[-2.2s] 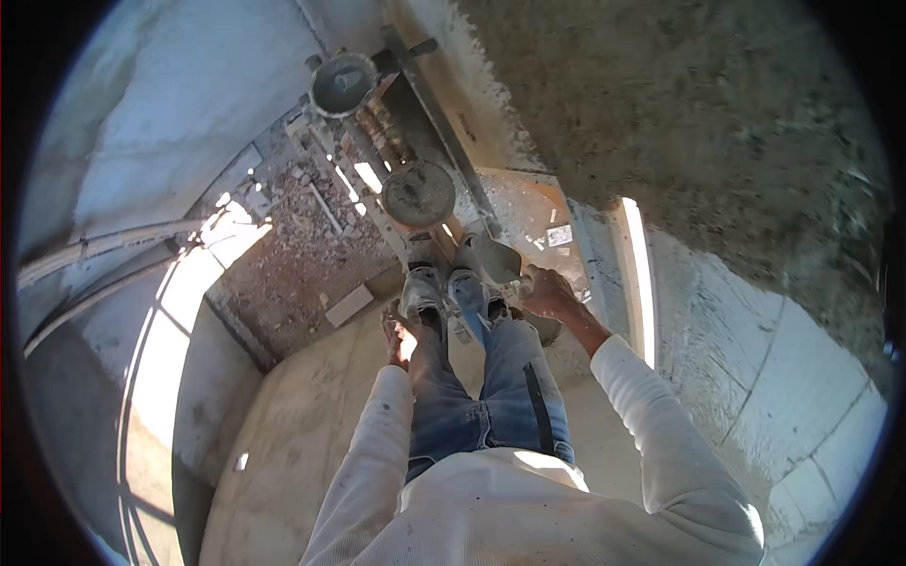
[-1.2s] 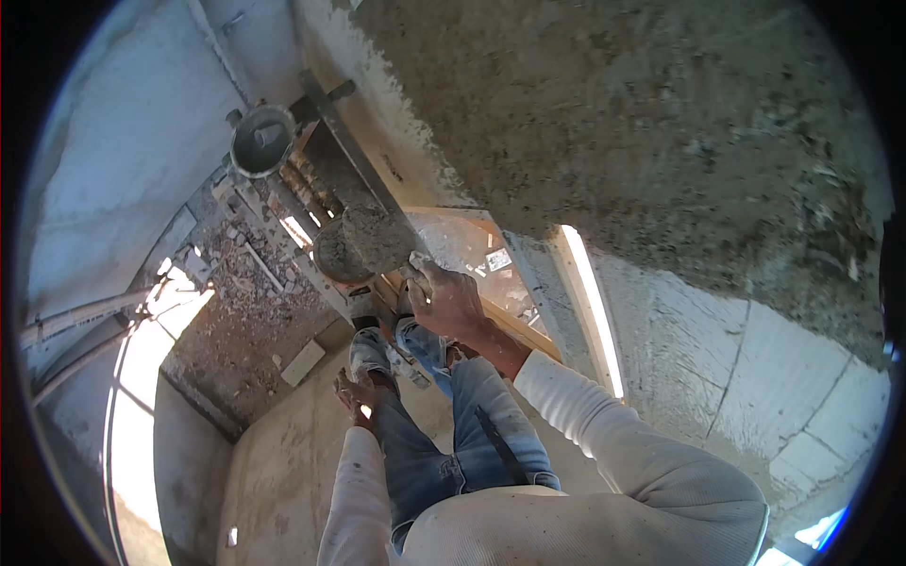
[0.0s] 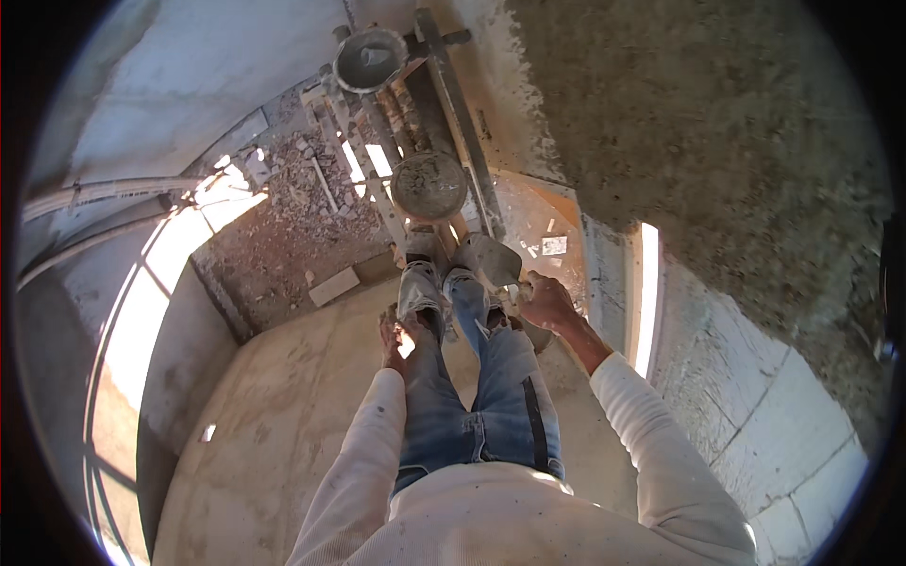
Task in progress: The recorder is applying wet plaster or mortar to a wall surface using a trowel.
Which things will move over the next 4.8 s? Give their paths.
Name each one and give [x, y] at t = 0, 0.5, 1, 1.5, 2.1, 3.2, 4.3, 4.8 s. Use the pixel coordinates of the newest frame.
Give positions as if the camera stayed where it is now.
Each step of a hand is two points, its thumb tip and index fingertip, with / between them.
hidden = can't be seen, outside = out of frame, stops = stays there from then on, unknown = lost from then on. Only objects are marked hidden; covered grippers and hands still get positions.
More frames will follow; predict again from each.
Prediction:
pointed steel trowel: [497, 265] [445, 201] [437, 202] [571, 162] [880, 305] [431, 206] [791, 384] hidden
left hand: [410, 320]/[390, 313] [418, 314]/[394, 316] [424, 305]/[400, 307] [380, 286]/[375, 277] [361, 271]/[355, 269] [419, 318]/[392, 318] [343, 227]/[337, 221] [388, 189]/[393, 185]
right hand: [522, 292]/[527, 278] [446, 228]/[453, 220] [444, 220]/[451, 217] [593, 230]/[606, 212] [874, 353]/[856, 346] [442, 222]/[448, 219] [764, 445]/[771, 431] outside/[761, 565]

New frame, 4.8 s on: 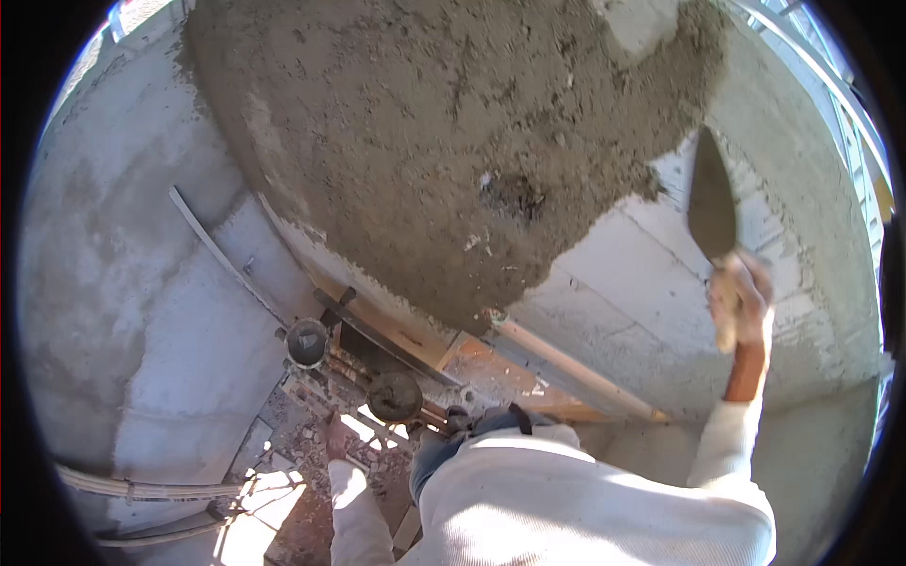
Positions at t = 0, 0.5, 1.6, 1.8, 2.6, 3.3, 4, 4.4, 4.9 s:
pointed steel trowel: [715, 219] [490, 405] [416, 367] [407, 343] [636, 152] [469, 408] [433, 394] [391, 342] [431, 275]
left hand: [390, 403]/[393, 402] [431, 463]/[425, 461] [461, 453]/[448, 463] [419, 474]/[415, 471] [344, 400]/[345, 398] [455, 463]/[440, 469] [456, 459]/[442, 472] [435, 462]/[420, 462] [348, 392]/[349, 389]
right hand: [729, 313]/[716, 323] [518, 409]/[521, 406] [432, 378]/[437, 374] [433, 357]/[438, 342] [710, 213]/[683, 226] [480, 415]/[485, 411] [445, 400]/[450, 398] [420, 349]/[425, 341] [516, 295]/[519, 281]

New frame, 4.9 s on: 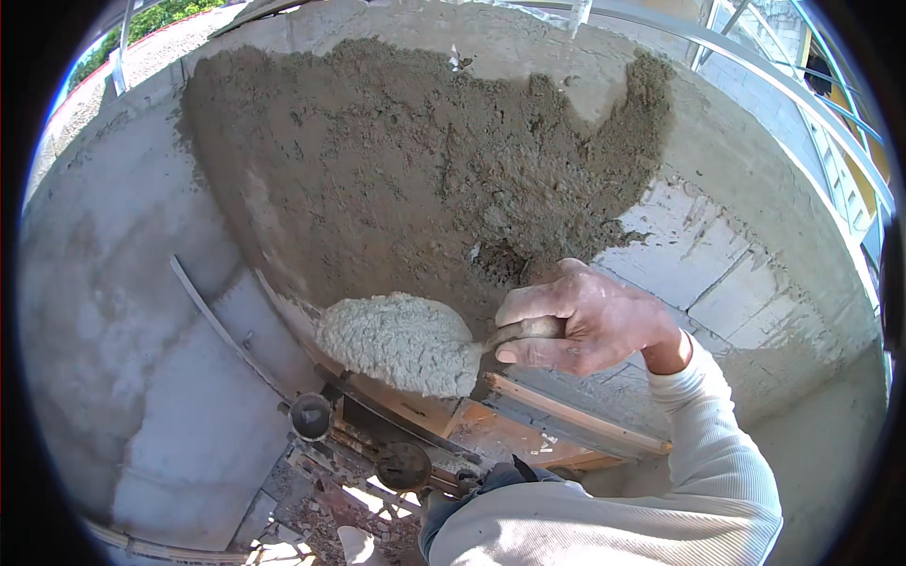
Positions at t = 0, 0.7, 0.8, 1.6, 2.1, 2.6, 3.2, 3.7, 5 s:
pointed steel trowel: [425, 347] [563, 423] [599, 435] [524, 452] [489, 458] [406, 463] [412, 475] [395, 378] [426, 471]
left hand: [324, 470]/[324, 467] [385, 485]/[380, 486] [414, 451]/[411, 457] [699, 388]/[665, 383] [425, 540]/[430, 554] [456, 530]/[443, 544] [453, 531]/[442, 545] [420, 531]/[408, 536] outside
right hand: [515, 357]/[516, 343] [628, 433]/[630, 444] [614, 445]/[618, 456] [569, 498]/[580, 494] [511, 469]/[516, 464] [421, 468]/[423, 465] [424, 479]/[429, 478] [416, 394]/[425, 388] [443, 474]/[447, 467]

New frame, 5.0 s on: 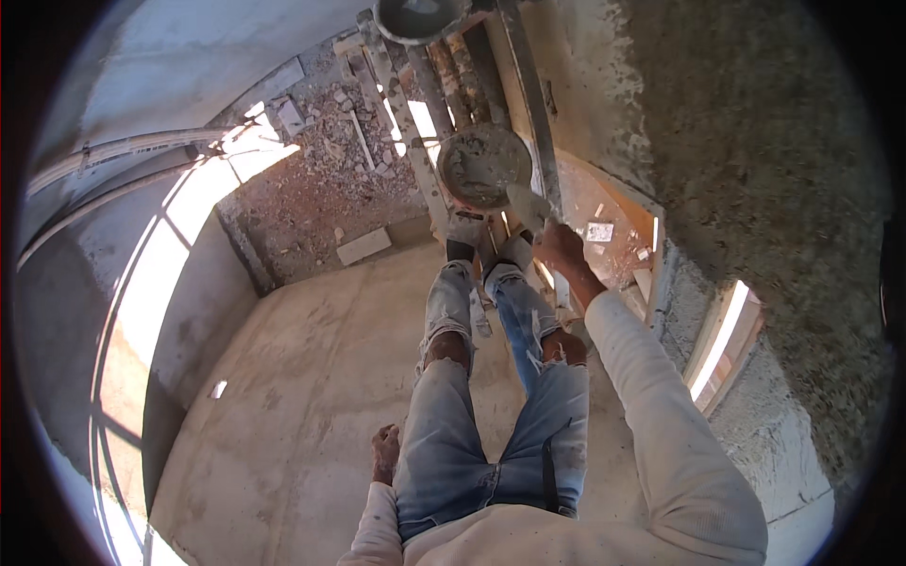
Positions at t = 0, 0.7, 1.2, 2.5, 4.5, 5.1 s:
pointed steel trowel: [531, 209] [558, 158] hidden [521, 178] [716, 390] [598, 327]
left hand: [402, 426]/[402, 424] [416, 401]/[418, 400] [326, 202]/[336, 191] [417, 455]/[419, 457] [374, 323]/[380, 321] [412, 375]/[407, 363]
right hand: [546, 240]/[557, 232] [571, 211]/[581, 200] unknown

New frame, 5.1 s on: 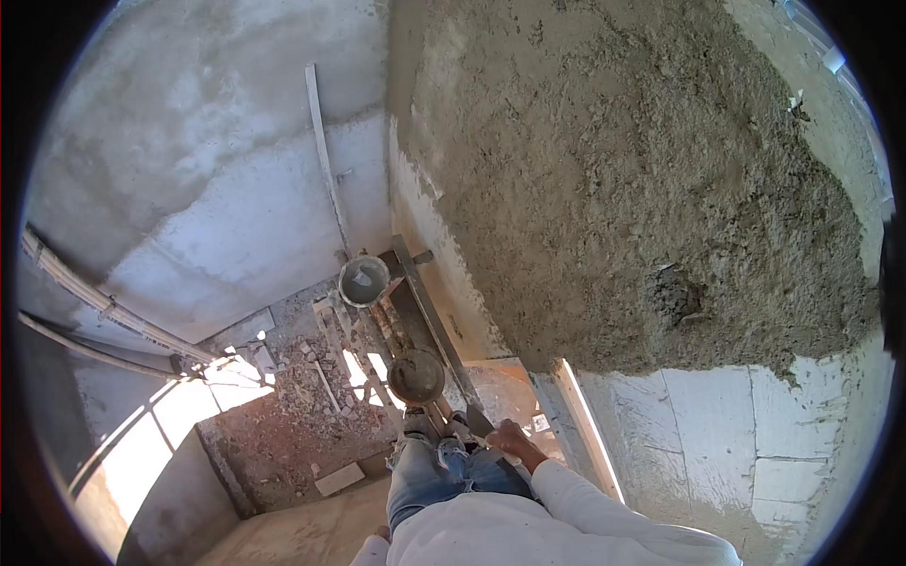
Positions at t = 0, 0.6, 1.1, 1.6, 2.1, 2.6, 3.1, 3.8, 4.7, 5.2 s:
pointed steel trowel: [481, 424] [438, 396] [425, 382] [420, 373] [412, 247] [544, 102] [440, 381] [423, 364] [517, 152] [537, 357]
left hand: [384, 520]/[378, 514] [382, 492]/[369, 492] [417, 465]/[398, 469] [416, 462]/[402, 467] [384, 448]/[376, 451] [369, 476]/[367, 480] [418, 462]/[400, 465] [415, 462]/[399, 470] [337, 419]/[335, 421] [390, 483]/[392, 488]
right hand: [483, 438]/[494, 432] [449, 407]/[453, 403] [424, 396]/[432, 396] [433, 386]/[434, 388] [443, 272]/[458, 263] [539, 123]/[545, 143] [449, 394]/[455, 386] [428, 380]/[437, 377] [546, 151]/[548, 178] [547, 371]/[555, 376]

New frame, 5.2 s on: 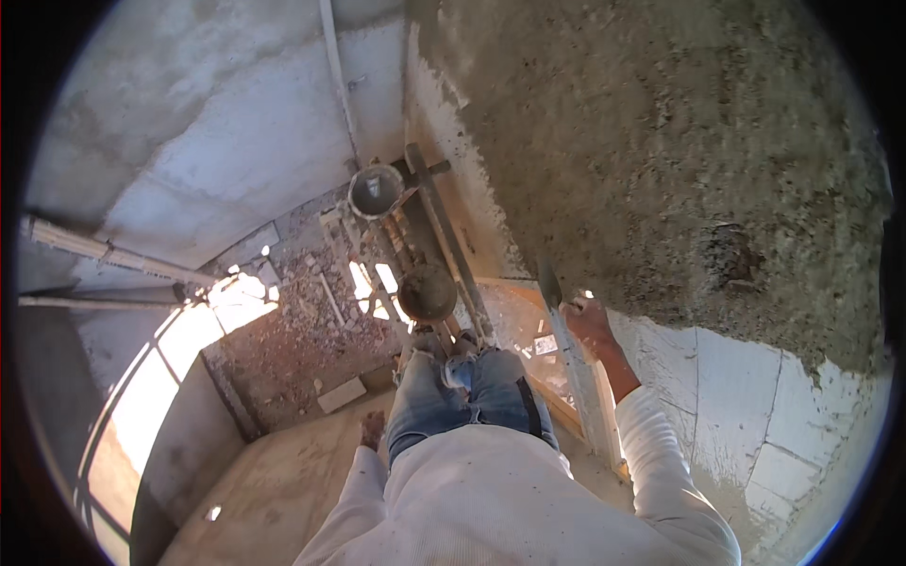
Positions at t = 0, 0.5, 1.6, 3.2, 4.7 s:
pointed steel trowel: [552, 287] [478, 332] [478, 289] [450, 321] [411, 306]
small plastic cup: [375, 187] [375, 187] hidden [409, 280] hidden
left hand: [381, 411]/[383, 415] [370, 446]/[372, 452] [346, 179]/[342, 176] [402, 308]/[406, 301] [382, 304]/[379, 308]
right hand: [563, 305]/[568, 311] [484, 354]/[493, 348] [475, 311]/[477, 314] [448, 340]/[453, 342] [415, 312]/[419, 320]

